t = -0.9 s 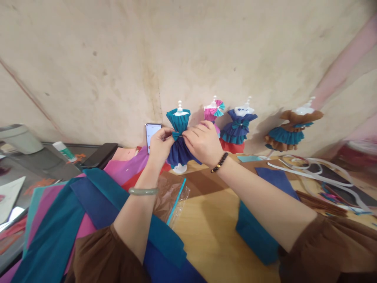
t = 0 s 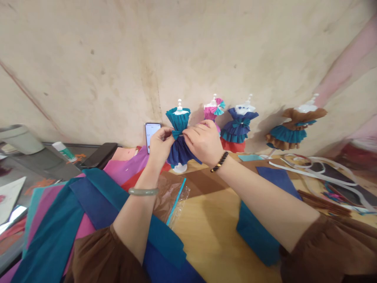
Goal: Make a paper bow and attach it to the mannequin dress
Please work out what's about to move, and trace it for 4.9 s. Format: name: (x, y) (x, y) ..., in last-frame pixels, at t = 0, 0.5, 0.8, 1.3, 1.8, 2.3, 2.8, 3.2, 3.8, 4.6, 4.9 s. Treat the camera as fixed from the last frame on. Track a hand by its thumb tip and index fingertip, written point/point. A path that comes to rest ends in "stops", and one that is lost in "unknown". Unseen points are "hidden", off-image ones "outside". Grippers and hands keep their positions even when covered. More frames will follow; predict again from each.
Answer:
small teal paper bow: (177, 134) (177, 134) (176, 134) (201, 138) (265, 170) (299, 210) (299, 221) (297, 219) (295, 225) (291, 220) (290, 217)
left hand: (179, 135)/(176, 133) (178, 135)/(177, 132) (178, 135)/(176, 132) (178, 135)/(173, 134) (217, 125)/(210, 125) (340, 224)/(293, 205) (327, 231)/(298, 225) (322, 226)/(295, 220) (329, 239)/(295, 228) (319, 235)/(294, 225) (313, 228)/(293, 224)
right hand: (186, 133)/(183, 136) (187, 133)/(183, 136) (187, 133)/(183, 136) (205, 142)/(203, 143) (278, 181)/(273, 182) (307, 211)/(297, 209) (305, 223)/(303, 227) (304, 224)/(300, 226) (305, 227)/(293, 228) (300, 222)/(289, 220) (300, 225)/(291, 222)

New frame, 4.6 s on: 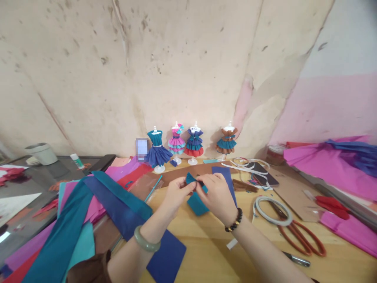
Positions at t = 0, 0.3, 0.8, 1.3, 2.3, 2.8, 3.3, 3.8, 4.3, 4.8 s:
small teal paper bow: (194, 182) (194, 180) (195, 180) (193, 183) (195, 194) (195, 202) (198, 196) (195, 197) (200, 198) (199, 198)
small dark blue paper square: (173, 163) (173, 163) (173, 163) (173, 163) (173, 162) (180, 168) (175, 198) (177, 203) (177, 204) (180, 205)
left hand: (198, 184)/(197, 185) (197, 181)/(198, 185) (198, 184)/(197, 182) (195, 182)/(193, 182) (174, 173)/(179, 171) (179, 173)/(181, 172) (175, 196)/(173, 182) (179, 205)/(176, 188) (178, 206)/(178, 191) (181, 206)/(181, 190)
right hand: (198, 182)/(196, 183) (197, 183)/(196, 183) (198, 182)/(196, 183) (197, 185)/(194, 185) (201, 193)/(199, 197) (198, 202)/(196, 206) (203, 198)/(201, 200) (200, 197)/(198, 200) (206, 205)/(200, 194) (190, 201)/(187, 191)

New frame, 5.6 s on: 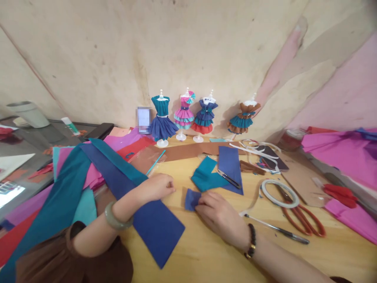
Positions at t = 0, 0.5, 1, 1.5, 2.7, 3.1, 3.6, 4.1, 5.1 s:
left hand: (173, 189)/(173, 193) (196, 216)/(194, 213) (190, 207)/(191, 213) (188, 205)/(189, 211) (188, 204)/(186, 210) (188, 205)/(186, 210) (189, 206)/(185, 211) (190, 206)/(186, 211) (200, 202)/(202, 203)
right hand: (199, 208)/(195, 212) (200, 209)/(198, 214) (202, 209)/(200, 214) (202, 207)/(201, 212) (204, 207)/(202, 211) (204, 207)/(203, 212) (205, 208)/(204, 212) (202, 211)/(199, 212) (207, 204)/(204, 203)

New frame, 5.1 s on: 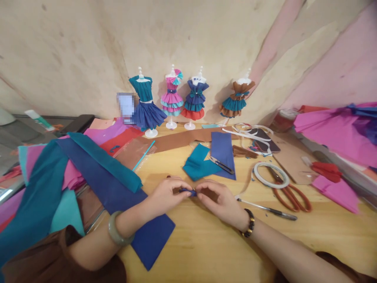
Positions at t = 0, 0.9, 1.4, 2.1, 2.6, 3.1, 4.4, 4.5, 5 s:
left hand: (191, 193)/(194, 193) (191, 191)/(194, 191) (191, 193)/(193, 191) (191, 190)/(192, 191) stops

